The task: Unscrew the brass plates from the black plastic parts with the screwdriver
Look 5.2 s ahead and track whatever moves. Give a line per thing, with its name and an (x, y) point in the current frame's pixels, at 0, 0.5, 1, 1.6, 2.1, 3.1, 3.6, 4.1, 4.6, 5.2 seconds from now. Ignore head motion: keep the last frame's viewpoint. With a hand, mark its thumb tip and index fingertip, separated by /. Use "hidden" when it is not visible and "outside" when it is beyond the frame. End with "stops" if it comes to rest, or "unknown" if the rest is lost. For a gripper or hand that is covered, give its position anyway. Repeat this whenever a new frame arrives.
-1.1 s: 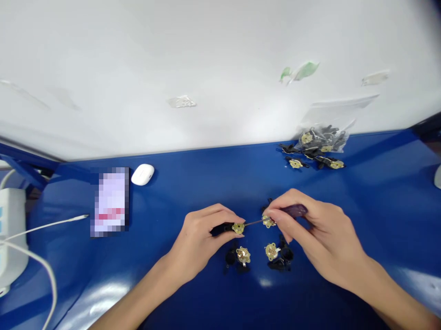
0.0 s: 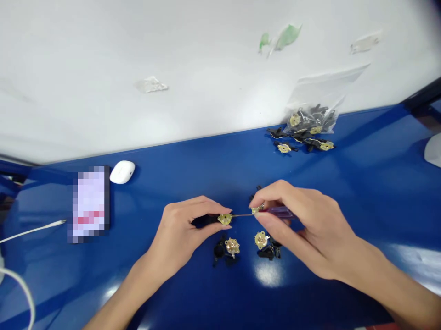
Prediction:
purple-handled screwdriver: (265, 213) (262, 210) (264, 216) (265, 215) (266, 217) (271, 216) (280, 200) (264, 198) (320, 200) (264, 217)
left hand: (227, 223)/(234, 217) (226, 228)/(232, 221) (228, 227)/(231, 221) (228, 228)/(230, 220) (227, 227)/(235, 219) (227, 224)/(234, 216) (228, 225)/(234, 216) (228, 225)/(234, 214) (228, 225)/(234, 213) (227, 226)/(233, 206)
right hand: (262, 214)/(256, 214) (267, 204)/(256, 197) (265, 207)/(254, 204) (266, 207)/(252, 206) (264, 211)/(249, 195) (275, 213)/(260, 201) (277, 193)/(275, 201) (260, 188)/(270, 204) (325, 165)/(313, 199) (243, 221)/(239, 214)

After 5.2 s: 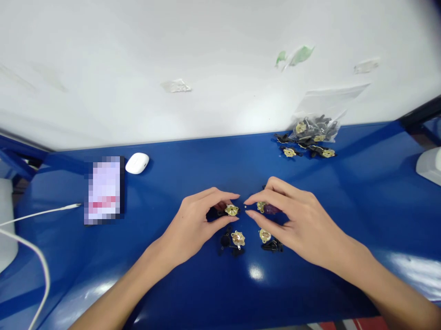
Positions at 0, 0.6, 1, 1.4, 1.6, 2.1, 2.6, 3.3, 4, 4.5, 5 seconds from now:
purple-handled screwdriver: (271, 210) (271, 225) (274, 222) (273, 210) (275, 198) (324, 199) (272, 203) (270, 203) (268, 201) (273, 206) (272, 205)
brass plate: (232, 210) (236, 215) (241, 214) (225, 192) (215, 193) (230, 201) (232, 207) stops
black plastic part: (219, 212) (227, 217) (232, 213) (221, 195) (225, 197) (233, 200) (223, 208) stops
left hand: (236, 218)/(242, 200) (238, 221)/(246, 195) (243, 223)/(246, 204) (226, 197)/(243, 185) (223, 193)/(239, 187) (236, 206)/(234, 199) (238, 214)/(244, 207) (238, 217)/(242, 207) stops
right hand: (252, 212)/(248, 207) (242, 223)/(243, 213) (244, 222)/(250, 212) (257, 207)/(254, 208) (267, 202)/(258, 199) (335, 187)/(295, 191) (272, 203)/(265, 206) (270, 201)/(264, 206) (270, 198)/(266, 204) (267, 196)/(262, 197) (270, 200)/(259, 181)

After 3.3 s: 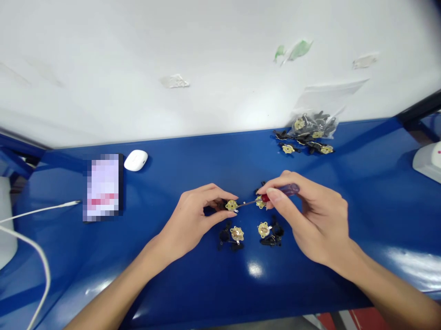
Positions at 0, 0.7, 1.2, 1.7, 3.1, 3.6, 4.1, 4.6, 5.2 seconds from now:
purple-handled screwdriver: (267, 197) (266, 196) (271, 201) (270, 199) (274, 205) (272, 199) (273, 199) (272, 198) (282, 182)
right hand: (268, 195)/(262, 201) (268, 192)/(264, 198) (265, 190)/(260, 192) (268, 195)/(257, 176) (270, 193)/(263, 195) (270, 190)/(262, 187) (272, 194)/(264, 184) (269, 195)/(262, 188) (280, 183)/(279, 180)

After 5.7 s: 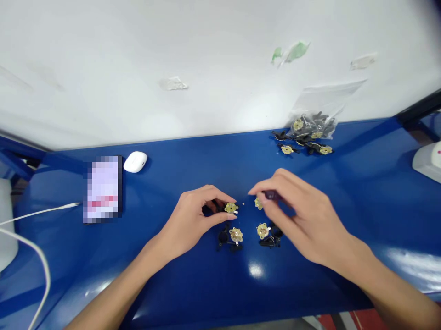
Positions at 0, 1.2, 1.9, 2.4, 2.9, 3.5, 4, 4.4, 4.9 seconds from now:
purple-handled screwdriver: (271, 195) (266, 205) (265, 211) (255, 210) (255, 208) (256, 204) (256, 204) (258, 205) (258, 222)
right hand: (265, 199)/(253, 198) (258, 206)/(256, 207) (263, 208)/(248, 210) (258, 204)/(245, 208) (255, 203)/(244, 208) (250, 204)/(247, 204) (248, 204)/(248, 206) (246, 210)/(243, 204) (258, 211)/(242, 218)

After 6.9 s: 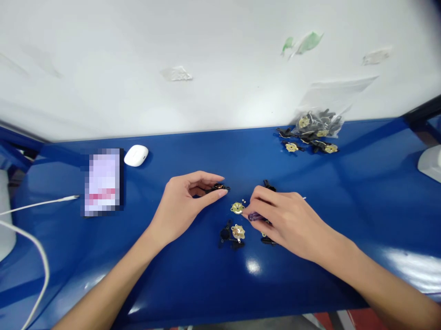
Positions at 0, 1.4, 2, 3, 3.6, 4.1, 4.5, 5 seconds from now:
purple-handled screwdriver: (257, 216) (258, 214) (265, 203) (263, 220) (256, 206) (257, 203) (263, 209) (275, 215)
black plastic part: (219, 188) (220, 189) (223, 194) (234, 210) (225, 194) (225, 195) (233, 203) (240, 196)
left hand: (231, 191)/(226, 182) (230, 193)/(226, 182) (234, 201)/(232, 184) (243, 220)/(247, 199) (234, 201)/(233, 184) (232, 202)/(233, 180) (241, 213)/(241, 186) (240, 204)/(251, 192)
right hand: (252, 213)/(248, 216) (251, 210)/(249, 213) (255, 203)/(247, 200) (260, 209)/(246, 211) (253, 204)/(246, 206) (254, 203)/(246, 203) (254, 207)/(245, 204) (260, 207)/(249, 198)

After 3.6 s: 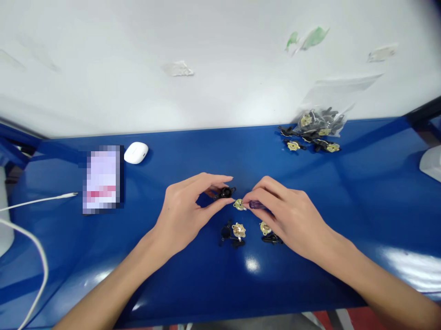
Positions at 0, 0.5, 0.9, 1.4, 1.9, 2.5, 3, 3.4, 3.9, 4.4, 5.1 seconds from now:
purple-handled screwdriver: (257, 204) (258, 202) (264, 207) (277, 214) (279, 211) (274, 205) (271, 208) (269, 205) (268, 200) (268, 199) (263, 193)
black plastic part: (225, 192) (226, 193) (234, 202) (241, 195) (242, 201) (240, 200) (231, 189) (242, 201) (236, 190) (236, 198) (238, 189)
left hand: (235, 199)/(233, 182) (233, 201)/(233, 178) (242, 212)/(242, 184) (241, 202)/(253, 190) (244, 199)/(253, 190) (242, 193)/(251, 194) (233, 181)/(245, 193) (245, 195)/(253, 200) (244, 200)/(243, 198) (238, 188)/(240, 195) (219, 173)/(225, 178)
right hand: (253, 203)/(247, 205) (254, 202)/(246, 201) (255, 205)/(246, 203) (261, 205)/(251, 197) (264, 203)/(252, 204) (249, 212)/(245, 191) (246, 217)/(241, 189) (240, 221)/(242, 186) (252, 205)/(241, 187) (255, 199)/(246, 195) (261, 192)/(245, 186)

